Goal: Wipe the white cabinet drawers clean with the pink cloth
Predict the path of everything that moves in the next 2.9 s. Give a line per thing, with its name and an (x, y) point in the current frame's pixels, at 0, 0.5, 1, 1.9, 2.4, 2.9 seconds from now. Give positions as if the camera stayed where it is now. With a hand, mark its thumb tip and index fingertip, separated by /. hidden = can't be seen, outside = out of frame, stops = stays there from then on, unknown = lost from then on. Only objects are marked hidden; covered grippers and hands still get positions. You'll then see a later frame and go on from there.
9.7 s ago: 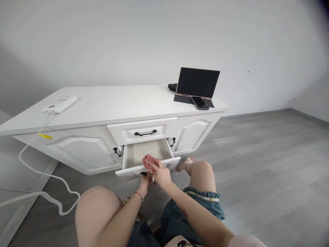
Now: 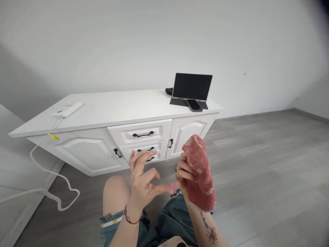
pink cloth: (199, 172) (192, 176) (191, 169) hidden hidden (179, 156)
white drawer with black handle: (142, 133) (142, 133) (142, 133) (142, 133) (142, 136) (143, 149)
left hand: (171, 190)/(157, 183) (166, 190)/(164, 203) (158, 174)/(165, 183) (143, 133)/(142, 134) (144, 137)/(141, 140) (145, 150)/(141, 154)
right hand: (199, 163)/(195, 163) (193, 164)/(185, 165) (187, 158)/(181, 156) unknown

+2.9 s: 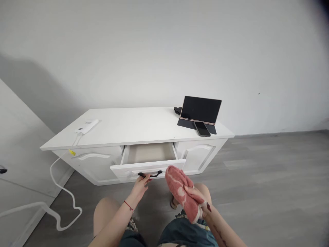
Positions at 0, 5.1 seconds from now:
pink cloth: (184, 192) (134, 167)
white drawer with black handle: (149, 172) (148, 189)
left hand: (150, 174)/(147, 178) (149, 193)/(148, 196)
right hand: (183, 184)/(176, 177) (135, 170)/(132, 168)

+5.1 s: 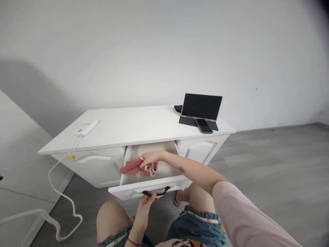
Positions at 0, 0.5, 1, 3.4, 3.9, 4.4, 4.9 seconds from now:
pink cloth: (139, 167) (128, 183) (186, 173) (138, 181) (157, 173) stops
white drawer with black handle: (153, 189) hidden hidden (153, 170) (153, 168) stops
right hand: (140, 170)/(136, 168) (125, 200)/(119, 187) (188, 186)/(178, 175) (138, 192)/(137, 188) (156, 186)/(151, 183) (150, 187)/(148, 185) (150, 186)/(149, 184)

